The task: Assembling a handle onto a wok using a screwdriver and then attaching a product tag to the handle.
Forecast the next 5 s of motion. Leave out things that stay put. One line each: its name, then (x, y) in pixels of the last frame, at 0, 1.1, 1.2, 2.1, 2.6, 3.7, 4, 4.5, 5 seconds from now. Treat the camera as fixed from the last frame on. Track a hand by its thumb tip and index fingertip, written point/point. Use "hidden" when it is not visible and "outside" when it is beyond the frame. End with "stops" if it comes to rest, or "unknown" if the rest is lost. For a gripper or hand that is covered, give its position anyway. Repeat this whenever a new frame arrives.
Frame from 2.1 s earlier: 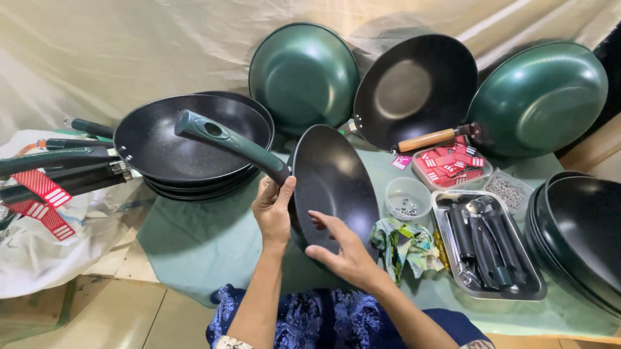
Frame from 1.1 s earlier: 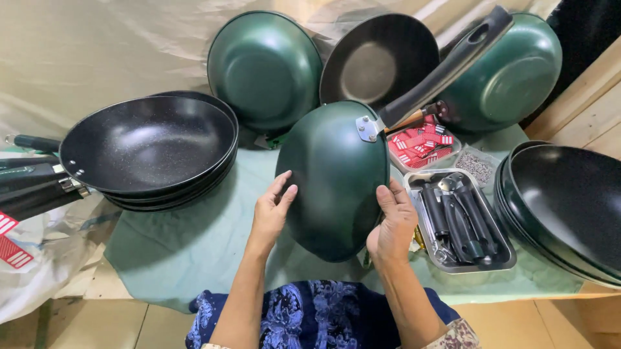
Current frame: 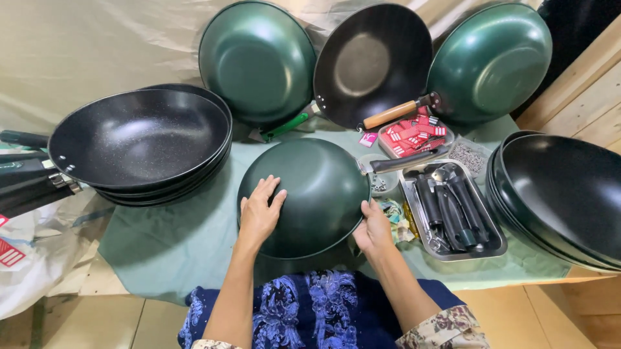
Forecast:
green wok with black handle: (305, 198) (290, 197) (290, 197) (279, 208) (279, 200) stops
left hand: (285, 190)/(279, 179) (282, 197)/(274, 184) (284, 198)/(277, 183) (383, 178)/(392, 172) (382, 151)/(386, 149) (397, 142)/(395, 139) (390, 144)/(389, 144) (388, 151)/(389, 150) (387, 155)/(388, 155)
right hand: (365, 200)/(365, 190) (341, 210)/(343, 206) (340, 211)/(343, 207) (430, 169)/(426, 161) (408, 146)/(415, 140) (464, 168)/(462, 170) (467, 162)/(466, 165) (468, 167)/(465, 169) (464, 140)/(465, 142)

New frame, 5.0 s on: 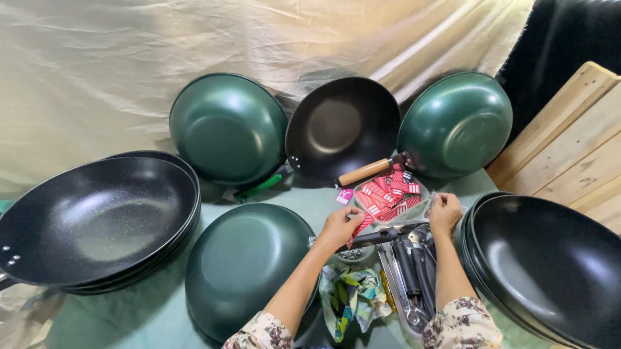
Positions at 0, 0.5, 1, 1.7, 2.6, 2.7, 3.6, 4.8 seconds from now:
red product tag: (363, 223) (323, 252) (299, 272) (299, 267) (295, 265) (295, 264) (295, 258) (288, 274)
small metal tag ring: hidden hidden hidden hidden hidden hidden (354, 206) (293, 250)
left hand: (360, 216)/(362, 215) (317, 241)/(327, 240) (293, 257)/(306, 249) (295, 253)/(310, 251) (293, 250)/(306, 250) (292, 249)/(306, 249) (291, 244)/(305, 241) (289, 249)/(300, 254)
right hand: (437, 196)/(439, 198) (368, 218)/(364, 215) (334, 241)/(328, 239) (440, 186)/(440, 186) (448, 212)/(448, 216) (448, 211)/(448, 215) (361, 203)/(356, 207) (306, 255)/(300, 245)

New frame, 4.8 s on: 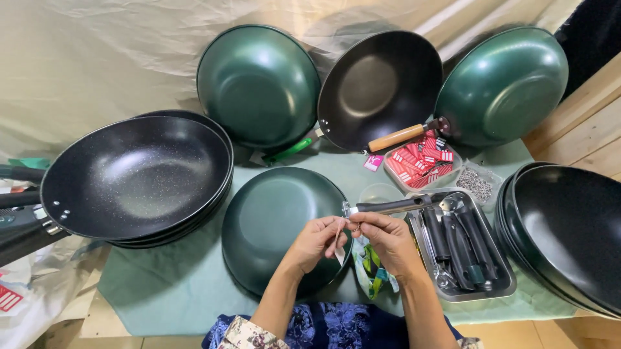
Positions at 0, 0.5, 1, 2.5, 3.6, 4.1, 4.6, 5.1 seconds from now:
red product tag: (340, 242) (341, 242) (347, 236) (347, 242) (338, 236) (341, 240) (343, 241) (345, 227)
right hand: (361, 225)/(354, 215) (353, 224)/(353, 218) (363, 217)/(361, 215) (354, 220)/(350, 224) (350, 218)/(349, 213) (349, 222)/(349, 217) stops

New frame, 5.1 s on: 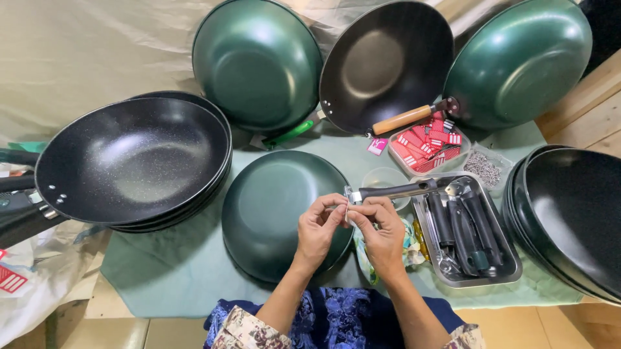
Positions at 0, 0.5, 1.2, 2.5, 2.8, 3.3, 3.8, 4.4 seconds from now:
small metal tag ring: (348, 207) (351, 210) (350, 211) (348, 221) (345, 219) (347, 213) (343, 217) (337, 218)
left hand: (344, 207)/(347, 203) (347, 215)/(350, 210) (348, 212)/(352, 212) (347, 225)/(346, 222) (344, 221)/(344, 221) (346, 218)/(346, 212) (344, 222)/(342, 220) (335, 218)/(333, 220)
right hand: (350, 212)/(350, 207) (349, 213)/(352, 207) (348, 214)/(352, 209) (345, 224)/(352, 220) (346, 221)/(350, 218) (350, 214)/(350, 211) (344, 221)/(346, 217) (341, 217)/(340, 220)

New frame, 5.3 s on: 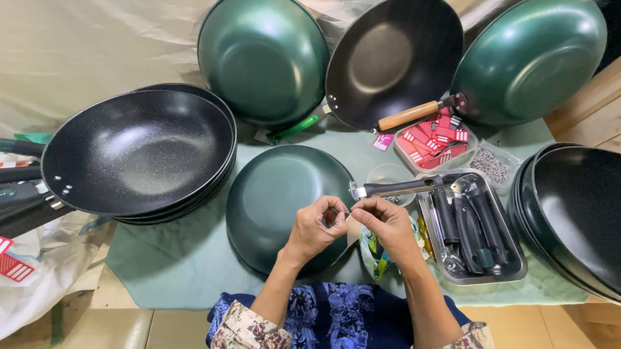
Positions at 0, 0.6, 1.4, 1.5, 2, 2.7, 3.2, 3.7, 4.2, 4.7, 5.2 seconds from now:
red product tag: (353, 229) (345, 234) (345, 216) (351, 214) (354, 211) (379, 205) (401, 194) (400, 190) hidden hidden hidden
small metal tag ring: (349, 212) (347, 213) (355, 203) (356, 203) (355, 205) (379, 190) hidden hidden hidden hidden hidden
left hand: (343, 214)/(343, 215) (340, 210)/(339, 211) (348, 207)/(348, 203) (350, 208)/(349, 205) (345, 206)/(350, 206) (374, 192)/(379, 202) (399, 180)/(403, 193) (401, 181)/(398, 184) stops
right hand: (354, 211)/(352, 208) (353, 215)/(352, 216) (364, 200)/(355, 205) (365, 199)/(356, 207) (362, 200)/(356, 206) (386, 187)/(381, 189) (408, 177)/(404, 179) (405, 183)/(405, 184) (407, 190)/(407, 190) (409, 187)/(405, 188) (411, 185)/(406, 188)

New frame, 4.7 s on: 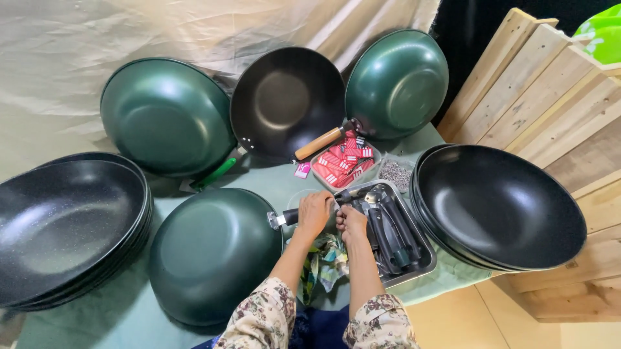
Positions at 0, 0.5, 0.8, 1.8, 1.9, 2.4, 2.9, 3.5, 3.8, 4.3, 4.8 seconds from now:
red product tag: hidden hidden hidden (332, 214) (333, 215) (327, 217) (327, 218) (339, 215) (342, 220) stops
left hand: (331, 199)/(331, 201) (330, 203)/(328, 204) (329, 202)/(328, 205) (331, 207)/(330, 203) (330, 208)/(328, 204) (317, 206)/(317, 202) (321, 209)/(321, 204) (336, 211)/(339, 208) (336, 208)/(337, 207) (337, 203)/(337, 198) (335, 204)/(337, 197)
right hand: (344, 207)/(342, 208) (346, 205)/(343, 209) (346, 201)/(346, 207) (333, 196)/(330, 184) (337, 195)/(333, 187) (324, 205)/(325, 202) (323, 205)/(323, 201) (342, 202)/(343, 200) (344, 205)/(351, 199) (345, 205)/(350, 196) (343, 210)/(353, 193)

